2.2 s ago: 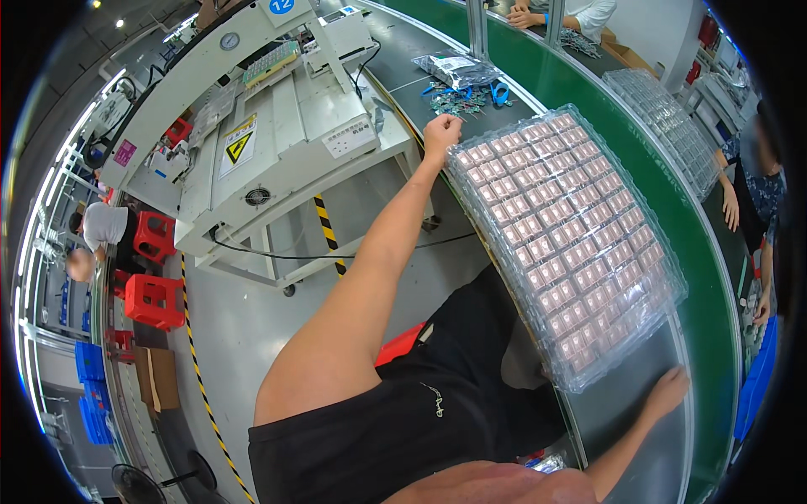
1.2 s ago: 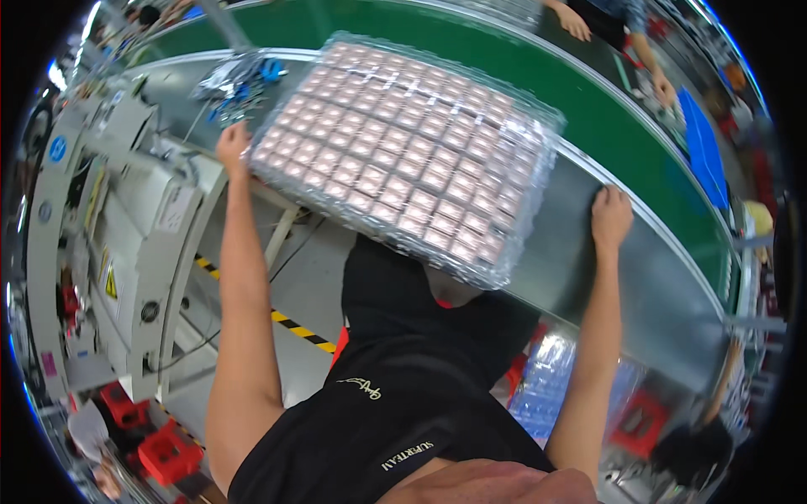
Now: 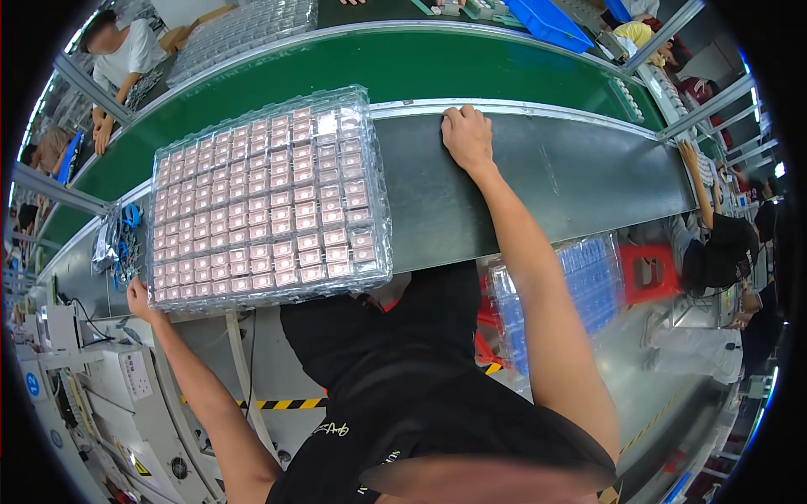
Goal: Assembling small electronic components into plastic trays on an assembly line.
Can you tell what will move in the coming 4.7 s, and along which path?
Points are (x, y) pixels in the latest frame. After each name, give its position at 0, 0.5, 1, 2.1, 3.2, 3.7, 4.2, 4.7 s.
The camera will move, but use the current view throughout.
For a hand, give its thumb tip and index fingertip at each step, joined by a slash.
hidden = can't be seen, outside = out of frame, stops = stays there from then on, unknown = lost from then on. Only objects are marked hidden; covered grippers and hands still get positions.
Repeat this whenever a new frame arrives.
green fixture holding white components: (628, 100) (628, 100) (628, 100) (628, 100) (612, 100) (573, 102) (499, 157) (503, 161)
left hand: (133, 276)/(139, 277) (135, 275)/(139, 275) (135, 276)/(139, 276) (126, 309)/(130, 306) (226, 379)/(217, 384) (269, 358)/(270, 358) (437, 455)/(478, 440) (467, 427)/(490, 412)
right hand: (447, 120)/(448, 115) (448, 120)/(449, 116) (448, 119)/(450, 116) (486, 115)/(486, 111) (615, 116)/(629, 117) (559, 122)/(578, 123) (493, 188)/(527, 172) (500, 192)/(531, 179)

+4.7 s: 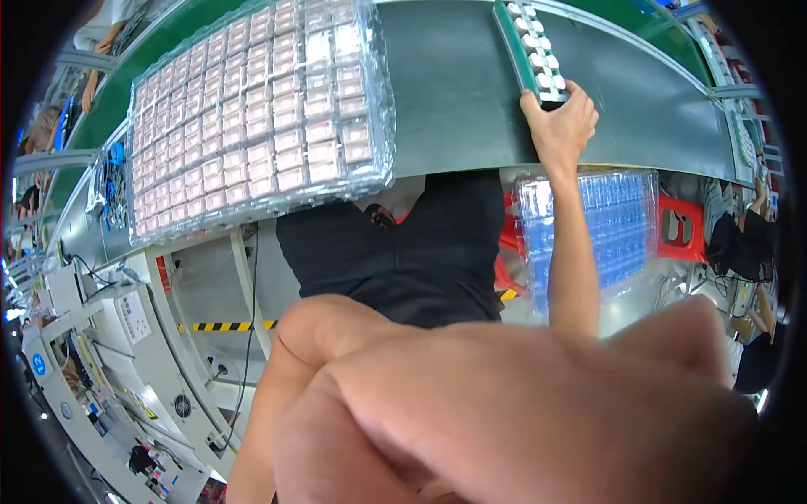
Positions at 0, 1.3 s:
green fixture holding white components: (532, 52) (545, 64)
left hand: (417, 492)/(476, 449) (497, 89)/(490, 80)
right hand: (528, 95)/(567, 86) (547, 100)/(539, 98)

